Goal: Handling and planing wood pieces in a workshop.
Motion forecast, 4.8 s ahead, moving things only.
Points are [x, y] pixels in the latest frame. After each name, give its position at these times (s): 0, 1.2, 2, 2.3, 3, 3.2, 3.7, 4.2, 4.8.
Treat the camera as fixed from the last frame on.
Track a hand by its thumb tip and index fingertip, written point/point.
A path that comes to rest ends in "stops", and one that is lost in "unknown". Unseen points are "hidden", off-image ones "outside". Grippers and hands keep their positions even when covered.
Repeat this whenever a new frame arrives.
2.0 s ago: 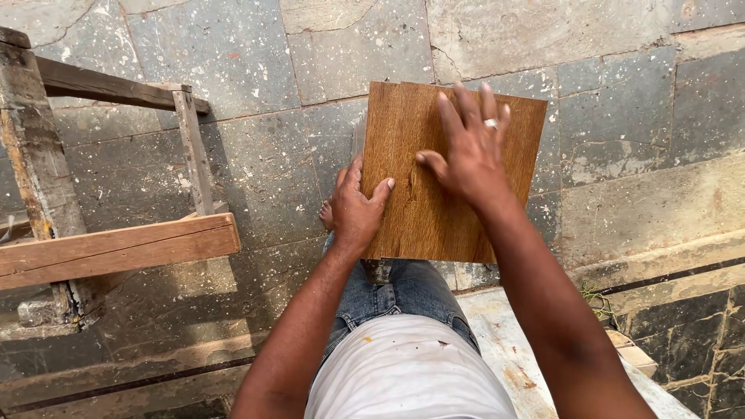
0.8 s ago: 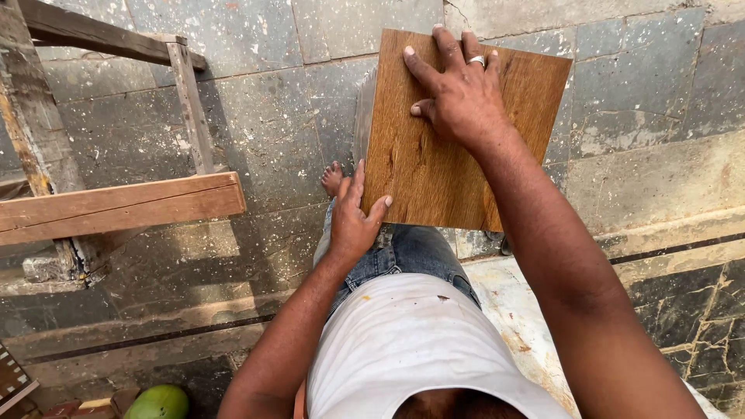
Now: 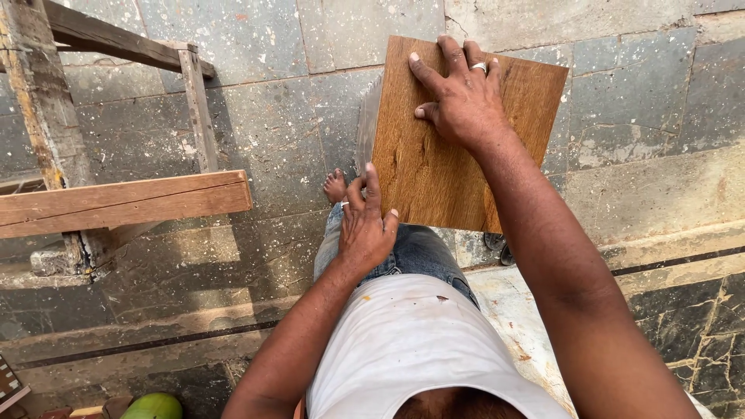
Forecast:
left hand: [392, 216]/[367, 167] [395, 197]/[402, 126] [387, 212]/[404, 128] [395, 211]/[404, 128] stops
right hand: [416, 115]/[413, 62] [415, 118]/[414, 73] [415, 118]/[413, 74] [415, 116]/[413, 74] [399, 176]/[419, 113] [404, 193]/[414, 141] [418, 181]/[423, 155] [423, 125]/[444, 43] [423, 124]/[414, 68]

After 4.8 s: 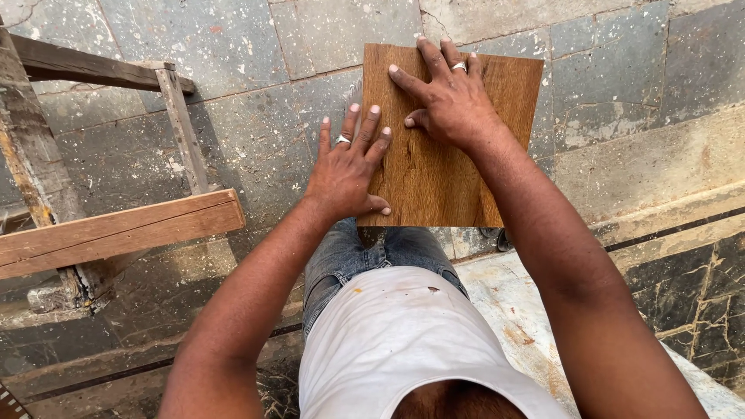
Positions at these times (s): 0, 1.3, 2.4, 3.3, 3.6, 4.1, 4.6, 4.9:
tall brown wooden box: hidden [352, 131] [353, 111] [350, 116] [350, 118] [348, 125] [349, 135] [348, 135]
left hand: [389, 216]/[388, 131] [392, 229]/[369, 156] stops
right hand: [406, 127]/[391, 73] [406, 125]/[393, 77] [407, 126]/[396, 88] [391, 136]/[383, 90] [396, 122]/[389, 59] [407, 121]/[393, 85] [386, 153]/[391, 86] [386, 152]/[393, 86]

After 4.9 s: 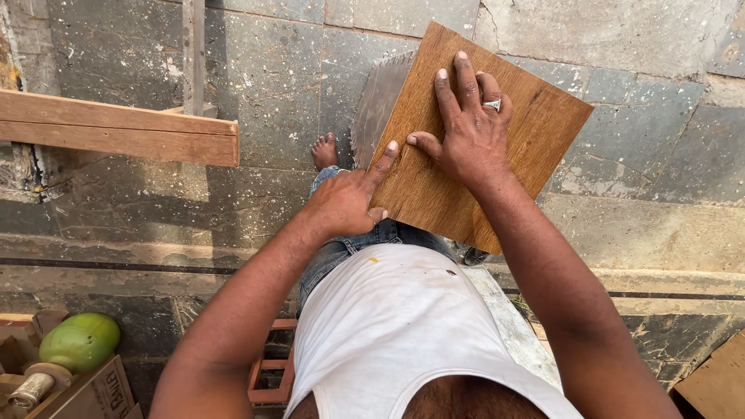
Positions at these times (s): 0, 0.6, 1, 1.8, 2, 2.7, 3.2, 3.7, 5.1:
square wood-grain laminate sheet: [473, 140] [472, 142] [480, 147] [483, 154] [481, 154] [480, 154] [478, 154] [475, 161] [474, 159]
tall brown wooden box: [377, 109] [378, 112] [386, 112] [390, 114] [389, 110] [388, 111] hidden hidden [403, 233]
left hand: [384, 216]/[390, 143] [377, 209]/[390, 142] [376, 213]/[389, 141] [390, 187]/[397, 148] [399, 187]/[395, 147] [395, 185]/[395, 146] [394, 191]/[395, 146] [394, 192]/[393, 148] [400, 182]/[394, 144]
right hand: [410, 141]/[442, 77] [410, 140]/[442, 74] [410, 140]/[444, 75] [411, 142]/[443, 78] [410, 143]/[441, 80] [407, 150]/[442, 80] [408, 147]/[446, 78] [445, 196]/[488, 161] [507, 211]/[517, 206]

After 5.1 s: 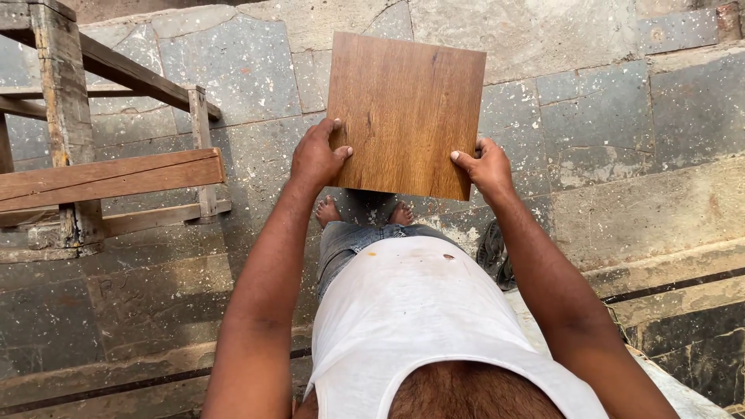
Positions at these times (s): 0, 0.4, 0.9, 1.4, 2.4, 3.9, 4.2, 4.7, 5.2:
square wood-grain laminate sheet: [404, 116] [404, 120] [401, 115] [414, 112] [417, 119] [418, 117] [420, 116] [428, 116] [419, 118]
tall brown wooden box: [372, 203] [370, 203] hidden hidden hidden [366, 111] [367, 110] [372, 108] [361, 110]
left hand: [350, 151]/[336, 123] [349, 153]/[337, 125] [349, 149]/[337, 121] [364, 148]/[345, 119] [481, 186]/[463, 194] [470, 185]/[458, 193] [471, 187]/[460, 192] [482, 182]/[470, 191] [422, 191]/[414, 203]
right hand: [456, 155]/[465, 151] [453, 157]/[467, 154] [452, 153]/[487, 124] [505, 79]/[513, 39] [502, 69]/[475, 58] [487, 67]/[466, 59] [489, 68]/[467, 60] [497, 69]/[474, 58] [446, 48]/[430, 37]

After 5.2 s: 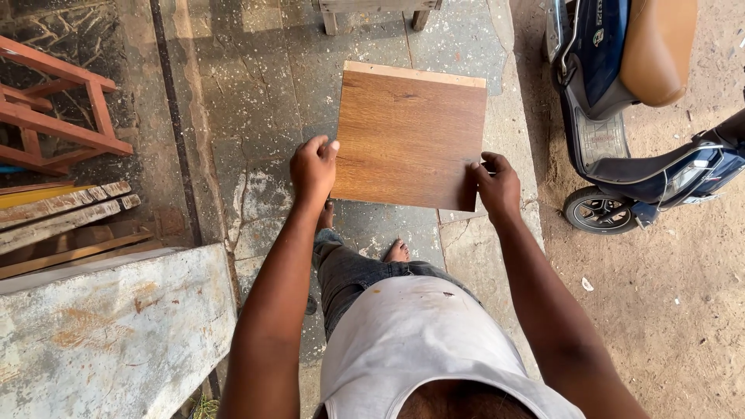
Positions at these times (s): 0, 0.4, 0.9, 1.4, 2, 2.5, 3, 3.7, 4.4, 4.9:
square wood-grain laminate sheet: [409, 141] [409, 141] [410, 141] [403, 145] [415, 92] hidden hidden [425, 114] [412, 110] [412, 114]
tall brown wooden box: [414, 74] [416, 74] [417, 70] [404, 81] [414, 59] [392, 108] [378, 137] [433, 58] hidden hidden
narrow wood-grain laminate strip: hidden hidden hidden [403, 123] [403, 123] [399, 111] [397, 123] [442, 13] [418, 46] [416, 42]
left hand: [336, 144]/[324, 139] [341, 141]/[334, 135] [341, 140]/[332, 135] [339, 140]/[330, 131] [392, 76]/[389, 82] unknown
right hand: [474, 166]/[485, 155] [473, 162]/[480, 156] [477, 154]/[488, 159] [529, 134]/[532, 136] [514, 66]/[515, 62] [431, 113]/[430, 109] [419, 119]/[418, 120] [491, 27]/[484, 31] [463, 51]/[444, 48] [465, 55]/[430, 34]

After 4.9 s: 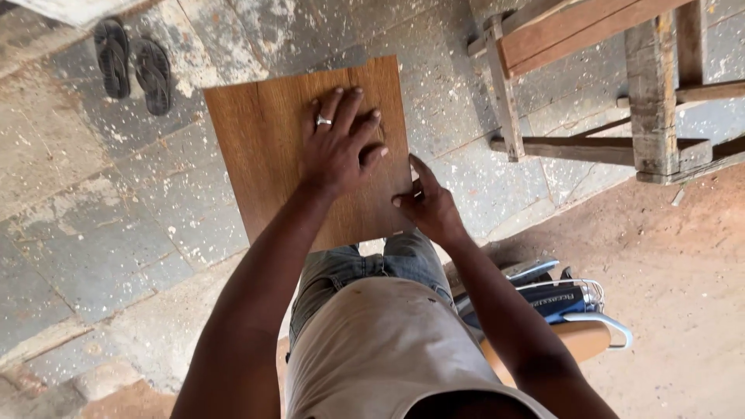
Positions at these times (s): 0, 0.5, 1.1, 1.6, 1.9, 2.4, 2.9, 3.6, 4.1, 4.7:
narrow wood-grain laminate strip: [393, 142] [395, 145] [395, 148] [395, 148] [395, 147] [393, 148] [392, 149] [392, 148] [389, 155] [389, 157]
left hand: [385, 151]/[375, 114] [383, 153]/[371, 118] [383, 153]/[371, 117] [386, 118]/[369, 107] [385, 107]/[366, 60] [384, 107]/[369, 59] [384, 109]/[367, 60] [384, 107]/[369, 58] [382, 110]/[366, 65] [381, 110]/[365, 65]
right hand: [399, 202]/[414, 156] [398, 209]/[413, 161] [387, 216]/[414, 161] [388, 217]/[415, 160] [388, 219]/[416, 161] [386, 217]/[416, 159] [386, 221]/[410, 152] [385, 223]/[383, 159] stops

